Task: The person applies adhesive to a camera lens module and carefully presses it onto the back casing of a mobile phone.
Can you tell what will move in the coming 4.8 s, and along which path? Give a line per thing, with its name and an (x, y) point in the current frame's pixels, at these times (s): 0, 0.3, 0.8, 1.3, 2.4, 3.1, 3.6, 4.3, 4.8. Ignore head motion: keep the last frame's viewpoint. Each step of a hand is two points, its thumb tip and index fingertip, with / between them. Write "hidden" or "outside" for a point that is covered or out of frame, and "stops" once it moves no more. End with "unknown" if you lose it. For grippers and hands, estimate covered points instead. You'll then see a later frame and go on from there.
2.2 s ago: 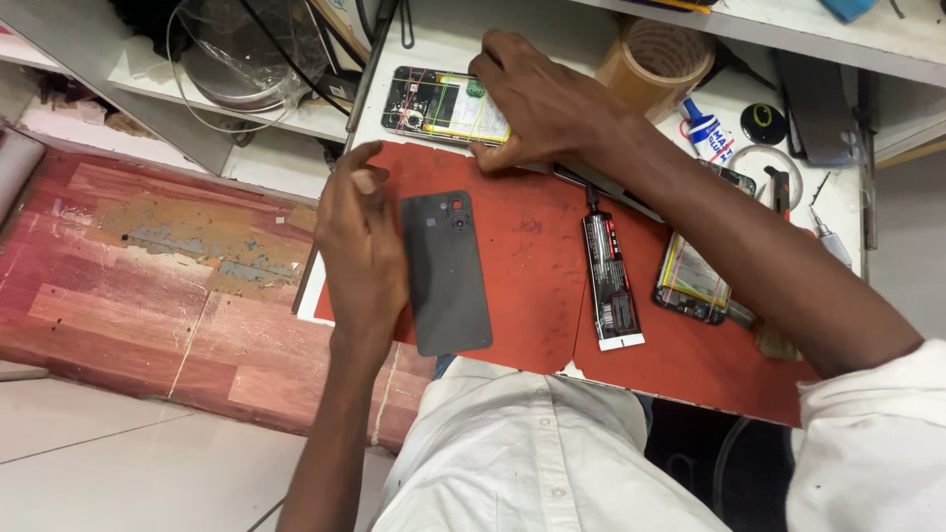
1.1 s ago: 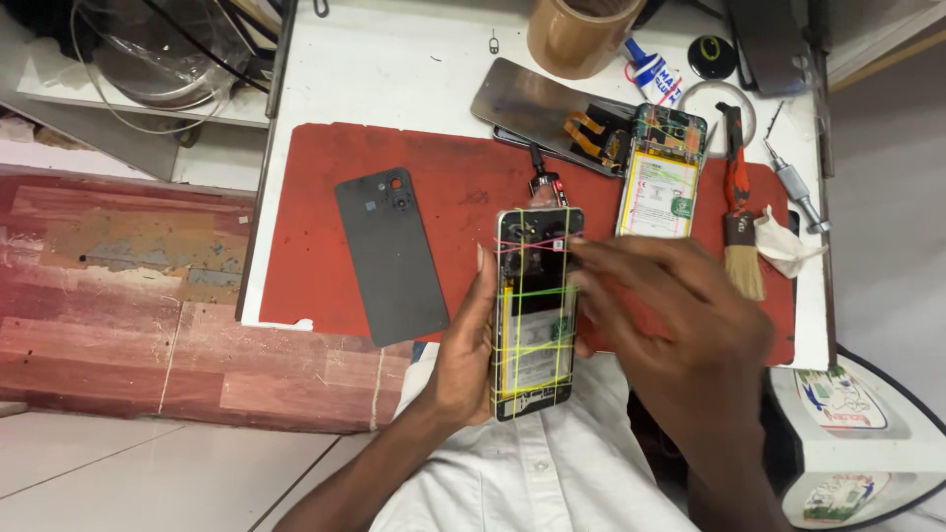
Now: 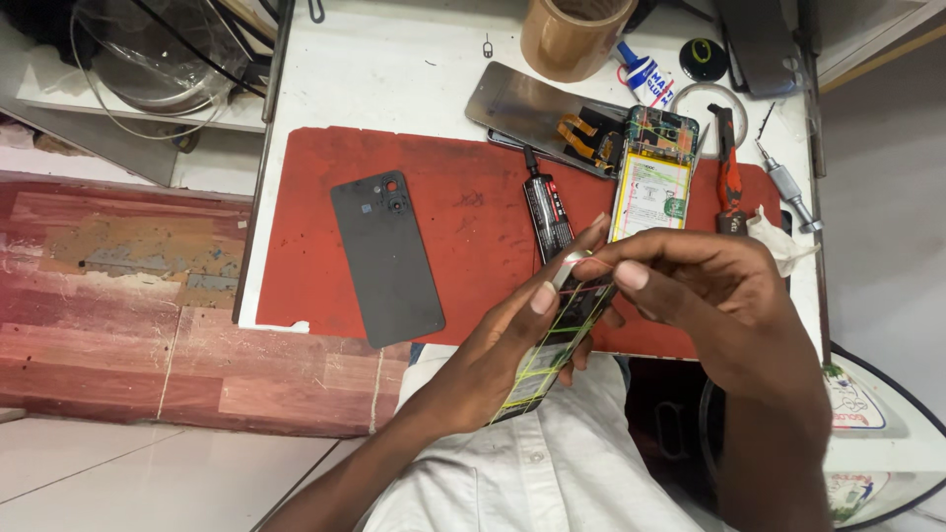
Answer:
opened smartphone with exposed battery and silver frame: (554, 340) (548, 343) (518, 313) (508, 300) (523, 344) (521, 321) (510, 290) (512, 285) (526, 280)
red rubber band: (579, 262) (601, 254) (722, 188) (578, 222) hidden hidden hidden hidden hidden
green rubber band: (562, 331) (558, 339) (521, 293) (513, 277) (628, 279) (699, 234) (538, 288) (529, 278) (558, 279)
yellow rubber band: (513, 405) (509, 414) (500, 396) (501, 377) (452, 402) (488, 398) (500, 366) (508, 359) (526, 358)
left hand: (546, 281)/(593, 229) (513, 273)/(588, 241) (467, 233)/(569, 242) (466, 238)/(535, 243) (523, 282)/(584, 261) (487, 239)/(577, 256) (490, 228)/(509, 181) (506, 228)/(509, 189) (514, 216)/(534, 188)
right hand: (627, 276)/(600, 263) (644, 236)/(611, 208) (667, 268)/(672, 220) (533, 287)/(542, 268) (664, 276)/(640, 287) (648, 287)/(657, 250) (521, 332)/(534, 312) (513, 318)/(533, 296) (538, 316)/(550, 294)

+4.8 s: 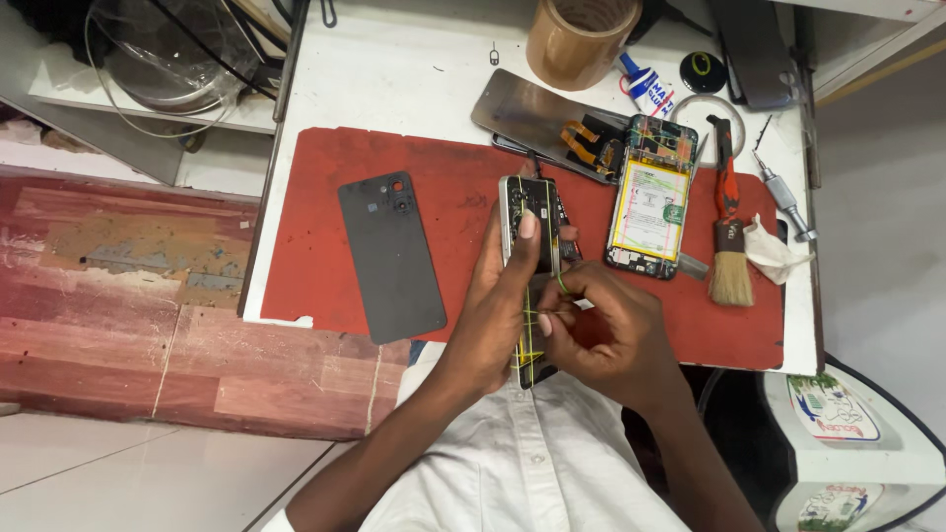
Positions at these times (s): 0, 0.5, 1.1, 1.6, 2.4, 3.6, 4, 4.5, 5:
opened smartphone with exposed battery and silver frame: (529, 281) (500, 240) (458, 222) (406, 203) (462, 225) (434, 231) (436, 233) (444, 234) (449, 237)
green rubber band: (560, 281) (571, 298) (570, 330) (625, 266) (539, 276) (713, 71) hidden hidden hidden
yellow rubber band: (528, 358) (529, 319) hidden hidden (498, 318) hidden hidden hidden (693, 110)
left hand: (519, 217)/(538, 192) (448, 196)/(450, 125) (375, 185)/(392, 124) (337, 171)/(328, 105) (457, 166)/(427, 108) (431, 187)/(396, 132) (432, 190)/(401, 131) (436, 194)/(421, 131) (455, 203)/(428, 131)
right hand: (540, 317)/(551, 295) (509, 366)/(536, 288) (527, 395)/(533, 320) (582, 305)/(595, 261) (527, 322)/(532, 301) (710, 92)/(713, 57) (687, 113)/(709, 63) (693, 113)/(689, 79) (543, 260)/(552, 241)

